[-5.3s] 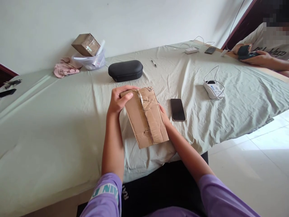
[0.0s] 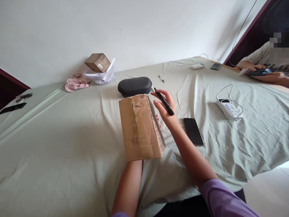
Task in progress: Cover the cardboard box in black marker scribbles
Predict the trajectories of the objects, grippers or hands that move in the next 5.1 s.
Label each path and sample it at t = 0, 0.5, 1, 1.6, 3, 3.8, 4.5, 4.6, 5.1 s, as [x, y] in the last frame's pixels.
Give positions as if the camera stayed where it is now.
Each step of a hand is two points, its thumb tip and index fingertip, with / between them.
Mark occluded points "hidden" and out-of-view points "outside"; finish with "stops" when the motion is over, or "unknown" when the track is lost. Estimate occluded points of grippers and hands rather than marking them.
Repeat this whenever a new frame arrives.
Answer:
scribbled cardboard box: hidden [148, 141] [158, 119] [158, 115] [153, 113] [152, 114] [146, 110] stops
black marker: [164, 102] [157, 103] [176, 94] [182, 124] [195, 112] [192, 113] [182, 130] [181, 130] [175, 126]
right hand: [153, 102]/[156, 93] [149, 110]/[148, 96] [164, 100]/[167, 84] [166, 116]/[165, 118] [188, 113]/[187, 105] [192, 111]/[184, 107] [182, 132]/[183, 133] [181, 131]/[182, 132] [172, 126]/[174, 121]

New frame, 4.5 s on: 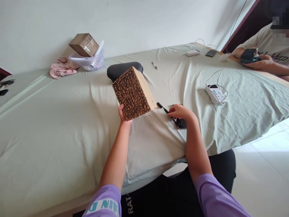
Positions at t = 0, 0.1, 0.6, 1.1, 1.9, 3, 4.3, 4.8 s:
black marker: [170, 115] [170, 115] [164, 111] [167, 98] [166, 107] [164, 113] hidden hidden
black marker cap: [159, 105] [159, 105] [158, 104] [166, 93] [167, 100] [160, 118] hidden hidden
black smartphone: [181, 121] [181, 121] [181, 121] [181, 121] [181, 121] [180, 117] [126, 101] [128, 103]
right hand: [169, 116]/[170, 117] [168, 115]/[169, 116] [161, 110]/[163, 107] [165, 96]/[163, 94] [172, 91]/[166, 103] [171, 105]/[175, 102] [133, 89]/[115, 92] [133, 89]/[116, 94]

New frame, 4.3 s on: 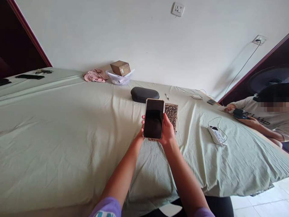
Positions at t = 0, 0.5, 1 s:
black smartphone: [154, 119] [156, 121] [174, 132]
right hand: [162, 112]/[148, 110] [163, 112]/[148, 111] [180, 124]/[172, 126]

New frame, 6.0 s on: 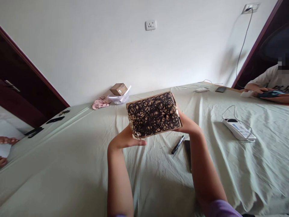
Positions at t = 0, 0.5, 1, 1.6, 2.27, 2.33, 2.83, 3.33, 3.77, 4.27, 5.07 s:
scribbled cardboard box: [154, 115] [151, 117] [158, 117] [154, 133] [151, 134] [151, 134] [155, 133] stops
black marker: [178, 145] [178, 145] [178, 145] [176, 147] [182, 140] [182, 140] [182, 141] [189, 143] [182, 152] [175, 143] [179, 149]
black marker cap: [174, 150] [174, 150] [174, 150] [173, 151] [177, 137] [177, 137] [176, 137] [184, 142] [178, 145] stops
left hand: [148, 141]/[146, 114] [141, 129]/[141, 114] [149, 143]/[139, 104] [147, 139]/[141, 123] unknown
right hand: [164, 133]/[162, 98] [158, 132]/[160, 97] unknown

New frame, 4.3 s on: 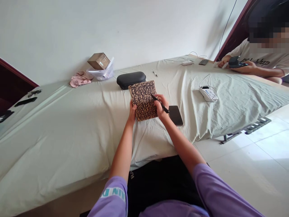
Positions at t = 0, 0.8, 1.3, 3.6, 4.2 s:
black marker: [160, 104] [163, 108] [173, 101] [158, 112] [158, 113]
black marker cap: [162, 107] [162, 107] [162, 107] [161, 107] [155, 118]
right hand: [156, 101]/[153, 100] [154, 105]/[153, 107] [168, 104]/[172, 96] [151, 120]/[154, 114] [156, 124]/[159, 104]

